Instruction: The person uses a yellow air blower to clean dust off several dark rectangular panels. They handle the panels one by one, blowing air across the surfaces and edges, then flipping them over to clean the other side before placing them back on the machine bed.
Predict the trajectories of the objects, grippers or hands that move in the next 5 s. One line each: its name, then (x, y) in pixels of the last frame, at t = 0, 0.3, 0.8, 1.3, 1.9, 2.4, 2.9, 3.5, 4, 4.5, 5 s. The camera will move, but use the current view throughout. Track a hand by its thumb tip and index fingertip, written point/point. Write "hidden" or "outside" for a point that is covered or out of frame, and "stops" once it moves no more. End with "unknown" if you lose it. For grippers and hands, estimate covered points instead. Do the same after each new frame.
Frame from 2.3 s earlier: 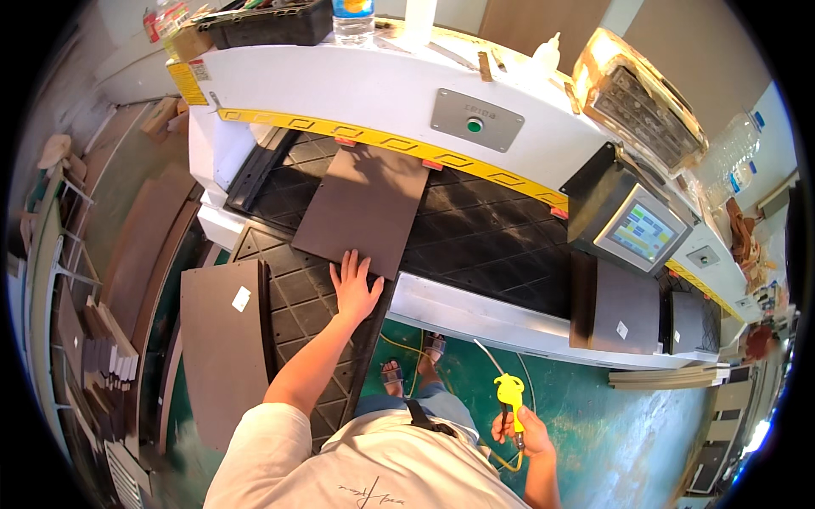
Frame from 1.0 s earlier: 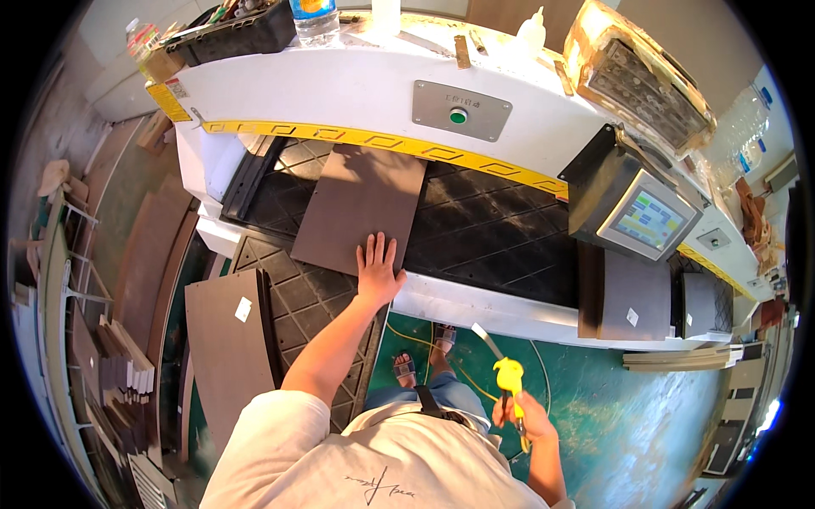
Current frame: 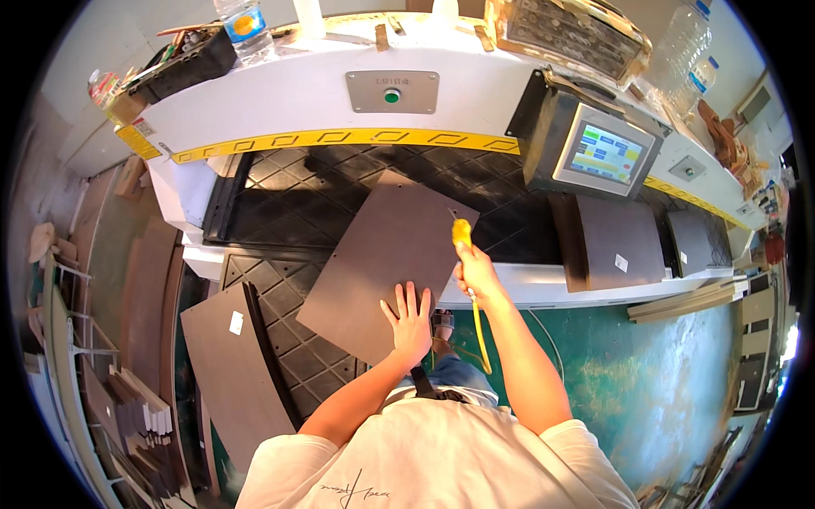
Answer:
yellow air blower gun: (462, 234) (457, 240) (537, 337) (462, 356) (539, 393) (566, 410) (609, 360) (628, 289) (571, 358) (458, 327) (398, 296)
dark brown rectangular panel: (386, 267) (390, 268) (411, 252) (374, 299) (550, 314) (596, 340) (624, 294) (629, 239) stops
dark brown rectangular panel: (232, 372) (232, 372) (232, 372) (232, 372) (232, 372) (232, 372) (232, 372) (232, 372) (232, 372) (243, 375) (249, 367)
left hand: (422, 321)/(426, 291) (418, 326)/(426, 288) (345, 332)/(350, 281) (292, 325)/(288, 304) (497, 299)/(486, 262) (509, 312)/(497, 279) (556, 331)/(536, 320) (582, 266)/(560, 271) (406, 315)/(402, 312) (230, 391)/(213, 397) (256, 363)/(232, 360)
right hand: (458, 242)/(452, 251) (460, 251)/(453, 260) (520, 349)/(513, 334) (438, 360)/(435, 340) (515, 397)/(525, 381) (544, 406)/(552, 399) (592, 359)/(596, 354) (620, 291)/(616, 287) (559, 364)/(557, 363) (477, 337)/(450, 338) (412, 307)/(403, 309)

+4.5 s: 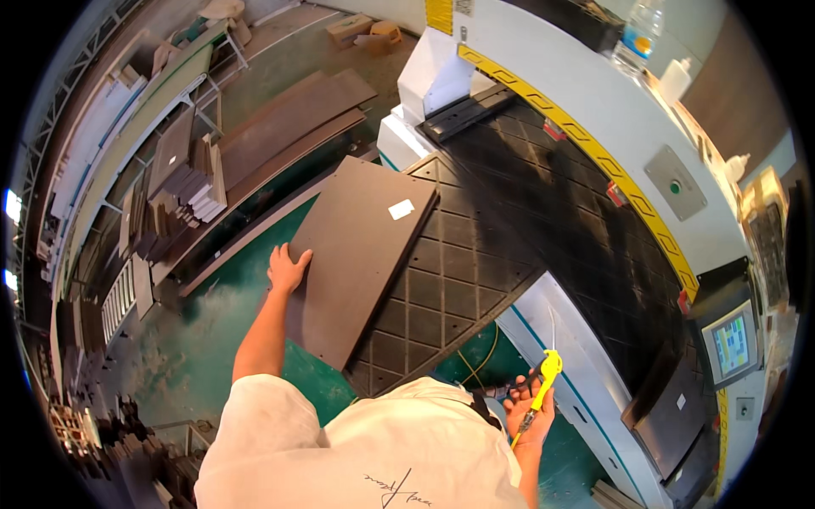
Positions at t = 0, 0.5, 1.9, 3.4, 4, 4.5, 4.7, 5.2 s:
yellow air blower gun: (550, 368) (544, 309) (526, 339) (572, 402) (521, 376) (563, 372) (527, 387) (595, 262)
dark brown rectangular panel: (355, 255) (403, 264) (517, 298) (523, 293) (488, 248) (513, 274) stops
left hand: (310, 253)/(286, 243) (364, 254)/(343, 234) (438, 307)/(434, 279) (493, 369)/(518, 335) (445, 219)/(425, 213) (450, 252)/(441, 255) (448, 283)/(450, 263) (452, 287)/(448, 263)
right hand: (556, 386)/(537, 370) (549, 325)/(535, 320) (533, 355)/(524, 343) (573, 421)/(570, 405) (529, 401)/(524, 375) (553, 392)/(555, 373) (544, 394)/(538, 377) (584, 268)/(576, 265)

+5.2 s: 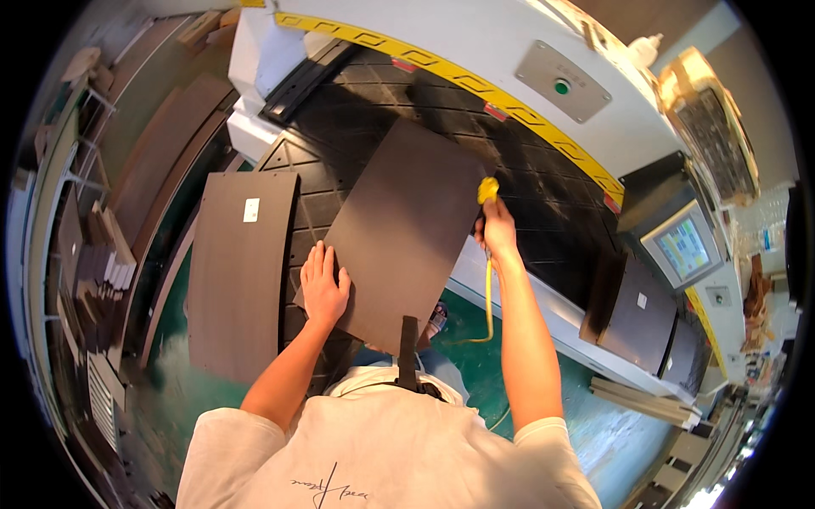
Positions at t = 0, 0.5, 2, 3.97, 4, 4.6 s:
yellow air blower gun: (488, 192) (394, 225) (514, 359) (314, 353) (315, 352) (339, 343)
small thin scraper strip: hidden hidden hidden (647, 86) (646, 87) (596, 172)
left hand: (341, 270)/(328, 248) (335, 271)/(324, 249) (421, 303)/(432, 264) (330, 348)/(331, 346) (330, 348)/(332, 346) (352, 343)/(350, 344)
right hand: (475, 203)/(468, 201) (410, 224)/(403, 222) (524, 373)/(513, 365) (640, 109)/(654, 93) (635, 109)/(650, 91) (620, 152)/(615, 144)

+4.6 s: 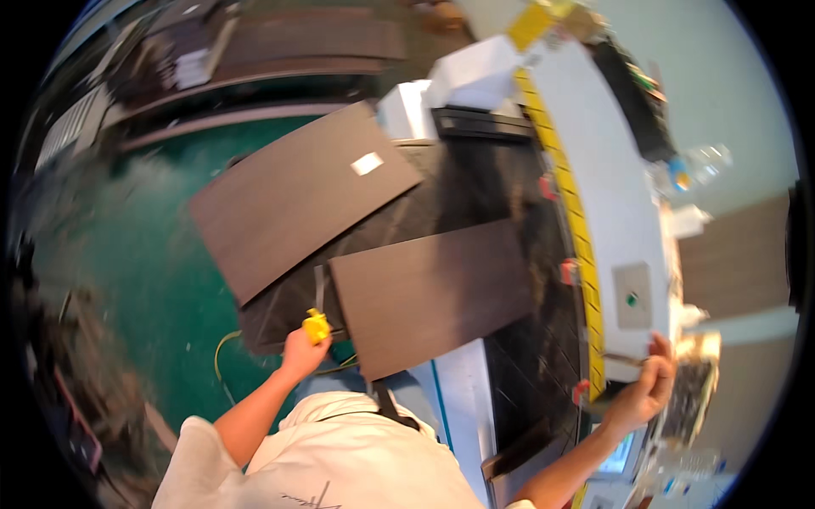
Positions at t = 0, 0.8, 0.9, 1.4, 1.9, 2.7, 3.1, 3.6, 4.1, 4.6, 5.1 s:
yellow air blower gun: (316, 327) (353, 360) (355, 363) (355, 369) (350, 367) (415, 341) (430, 340) (468, 366) (482, 451) (399, 431) (407, 406)
dark brown rectangular panel: (433, 295) (420, 302) (418, 303) (423, 302) (422, 291) (492, 308) (492, 308) (470, 305) (461, 314) (466, 253) (477, 361)
small thin scraper strip: (624, 359) (337, 264) (340, 262) hidden hidden (674, 331) (675, 306) (675, 306) (675, 306) (675, 306) hidden
left hand: (327, 337)/(323, 335) (371, 355)/(363, 364) (371, 355)/(363, 363) (370, 360)/(363, 367) (364, 364)/(358, 368) (439, 361)/(441, 363) (447, 359)/(443, 370) (458, 349)/(445, 350) (416, 355)/(456, 330) (427, 219)/(421, 200) (417, 293)/(411, 274)
right hand: (642, 357)/(643, 352) (342, 260)/(339, 259) (347, 262)/(343, 260) (396, 257)/(401, 258) (343, 274)/(346, 272) (670, 348)/(675, 347) (524, 361)/(544, 334) (477, 386)/(466, 370) (474, 463)/(459, 458) (388, 439)/(392, 425) (390, 402)/(397, 389)

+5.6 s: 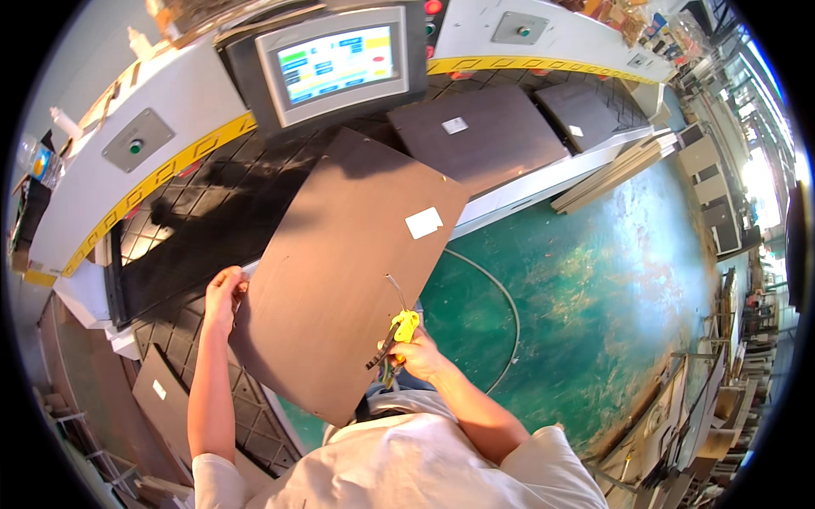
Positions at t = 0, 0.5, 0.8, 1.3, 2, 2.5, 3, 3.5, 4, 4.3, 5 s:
yellow air blower gun: (405, 326) (459, 276) (456, 271) (479, 247) (559, 197) (596, 157) (595, 158) (557, 226) (394, 308) (321, 339) (253, 265)
dark brown rectangular panel: (344, 271) (443, 211) (446, 207) (453, 204) (550, 145) (588, 123) (589, 113) stops
dark brown rectangular panel: (172, 414) (172, 414) (172, 414) (172, 414) (172, 414) (172, 414) (172, 414) (172, 414) (197, 427) (200, 421) (209, 371)
left hand: (238, 272)/(241, 271) (329, 292)/(336, 295) (337, 281)/(338, 288) (351, 266)/(350, 264) (472, 179)/(461, 182) (559, 134)/(549, 143) (525, 189)/(522, 202) (378, 344)/(364, 345) (215, 444)/(206, 455) (194, 438)/(188, 452) (203, 372)/(184, 374)
right hand: (384, 347)/(383, 335) (439, 291)/(439, 278) (441, 283)/(438, 271) (463, 257)/(460, 250) (549, 198)/(548, 193) (587, 161)/(583, 156) (588, 163)/(582, 159) (558, 239)/(546, 247) (406, 298)/(413, 318) (329, 349)/(335, 347) (253, 274)/(256, 261)

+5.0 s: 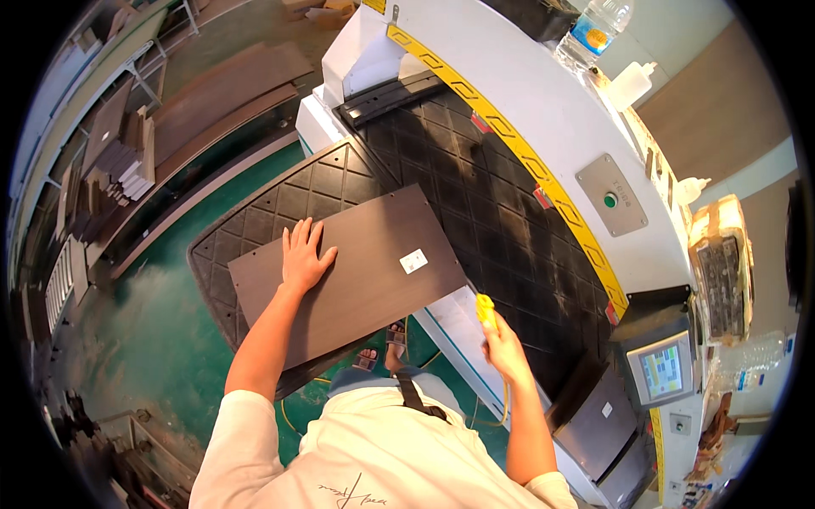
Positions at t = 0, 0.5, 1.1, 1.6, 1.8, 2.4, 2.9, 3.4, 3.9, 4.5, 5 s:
yellow air blower gun: (486, 313) (435, 239) (286, 284) (321, 379) (395, 356) (506, 329) (321, 379) (349, 300) (411, 275) (467, 211) (340, 292)
dark brown rectangular panel: (350, 274) (345, 276) (275, 301) (273, 302) (292, 293) (353, 281) (279, 271) (264, 237) (293, 223) (316, 221) (267, 241)
left hand: (333, 250)/(318, 223) (258, 291)/(233, 278) (255, 315)/(240, 296) (264, 344)/(256, 325) (293, 347)/(282, 324) (328, 366)/(333, 338) (236, 277)/(242, 247) (243, 195)/(226, 207) (238, 198)/(221, 206) (235, 193)/(220, 208) (234, 212)/(226, 209)
right hand: (484, 321)/(486, 310) (434, 250)/(435, 241) (291, 299)/(297, 278) (330, 396)/(330, 371) (409, 374)/(411, 348) (507, 349)/(506, 334) (346, 399)/(324, 356) (350, 323)/(353, 289) (437, 276)/(431, 271) (461, 238)/(449, 235) (362, 319)/(351, 307)

